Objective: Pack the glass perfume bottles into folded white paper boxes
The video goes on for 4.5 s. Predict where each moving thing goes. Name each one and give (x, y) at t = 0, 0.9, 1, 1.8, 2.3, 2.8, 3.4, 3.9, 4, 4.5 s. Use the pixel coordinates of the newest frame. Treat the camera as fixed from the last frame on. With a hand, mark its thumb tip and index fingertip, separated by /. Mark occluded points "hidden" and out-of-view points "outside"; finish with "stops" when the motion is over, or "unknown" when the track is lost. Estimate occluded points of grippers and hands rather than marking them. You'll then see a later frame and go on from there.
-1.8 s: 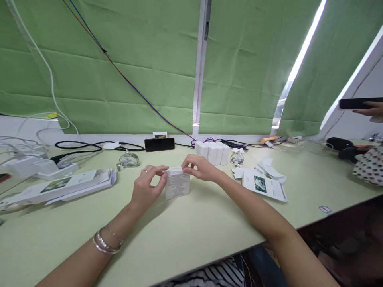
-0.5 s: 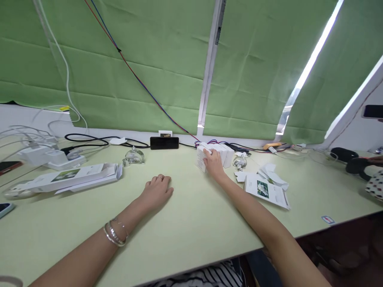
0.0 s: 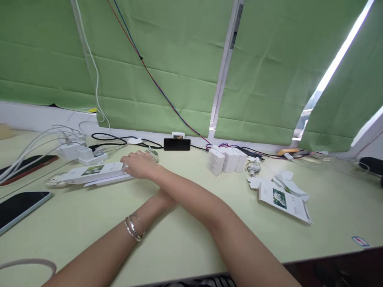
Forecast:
white folding box with green flower picture: (96, 171) (184, 182) (189, 183) (190, 184) (191, 185) (191, 184) (192, 185) (191, 185) (189, 184) (194, 178)
right hand: (128, 170)/(126, 168) (202, 189)/(201, 190) (202, 186)/(200, 188) (201, 193)/(197, 176) (204, 198)/(201, 176) (203, 197)/(200, 184) (202, 187)/(202, 179) (203, 188)/(196, 180) (202, 195)/(190, 185) (196, 191)/(197, 172)

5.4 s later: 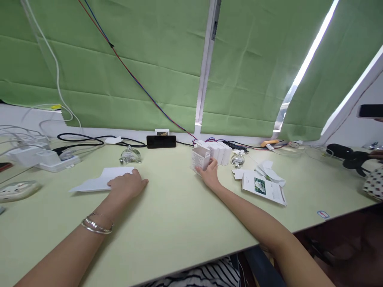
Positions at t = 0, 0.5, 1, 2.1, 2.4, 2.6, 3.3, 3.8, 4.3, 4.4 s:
plain white cardboard insert: (105, 180) (155, 180) (168, 188) (176, 183) (176, 181) (173, 188) (175, 185) (174, 182) (176, 169) (175, 164)
left hand: (148, 179)/(138, 176) (171, 183)/(177, 174) (159, 178)/(155, 173) (170, 189)/(166, 165) (158, 185)/(170, 179) (157, 201)/(167, 175) (160, 192)/(167, 179) (161, 190)/(166, 174) (167, 182)/(151, 156) (174, 179)/(164, 156)
right hand: (196, 167)/(209, 158) (191, 178)/(192, 169) (179, 188)/(179, 183) (188, 177)/(187, 166) (183, 188)/(182, 178) (182, 206)/(174, 182) (181, 200)/(178, 177) (183, 197)/(181, 176) (182, 184)/(187, 167) (182, 182)/(187, 166)

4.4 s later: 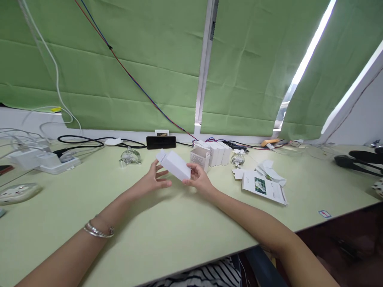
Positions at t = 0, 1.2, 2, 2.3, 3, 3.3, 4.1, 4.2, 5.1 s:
white folding box with green flower picture: (200, 158) (184, 167) (186, 179) (182, 173) (191, 163) (198, 159) stops
plain white cardboard insert: (174, 165) (157, 159) (166, 166) (171, 158) (191, 151) (199, 147) stops
clear glass perfume bottle: (130, 157) (130, 157) (130, 157) (130, 157) (130, 157) (130, 157) (130, 158) (132, 158) (182, 176)
left hand: (174, 180)/(164, 157) (175, 173)/(171, 161) (178, 177)/(165, 165) (178, 178)/(168, 158) (171, 175)/(171, 160) (165, 179)/(163, 167) (137, 152)/(127, 146) (140, 155)/(132, 149) (179, 185)/(183, 171)
right hand: (181, 183)/(186, 167) (189, 180)/(187, 170) (185, 185)/(183, 176) (185, 183)/(185, 175) (193, 170)/(198, 162) (198, 167)/(206, 159) (189, 179)/(188, 169) (189, 178)/(188, 168) (180, 191)/(177, 190)

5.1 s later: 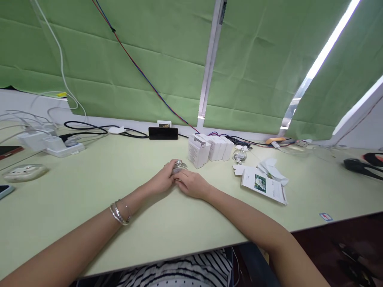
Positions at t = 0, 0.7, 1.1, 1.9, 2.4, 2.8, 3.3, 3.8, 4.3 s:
clear glass perfume bottle: (180, 167) (176, 170) (180, 178) (181, 178) stops
left hand: (178, 177)/(182, 164) (176, 173)/(178, 159) (184, 181)/(189, 167) stops
right hand: (178, 182)/(175, 182) (188, 165)/(187, 166) (187, 166)/(184, 166) (186, 166)/(185, 168) stops

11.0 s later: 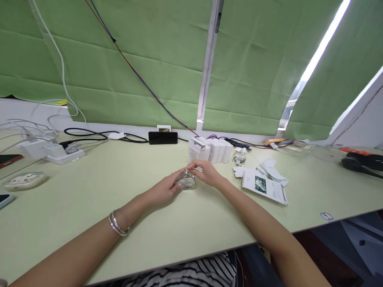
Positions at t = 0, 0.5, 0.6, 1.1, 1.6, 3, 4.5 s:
left hand: (185, 183)/(188, 167) (186, 183)/(189, 168) (185, 183)/(189, 167) (185, 183)/(188, 167) (184, 183)/(188, 167) (185, 183)/(189, 167) (181, 189)/(180, 163)
right hand: (189, 171)/(187, 172) (190, 170)/(186, 173) (190, 170)/(186, 173) (190, 170)/(187, 172) (190, 171)/(188, 172) (195, 170)/(188, 171) (188, 175)/(187, 163)

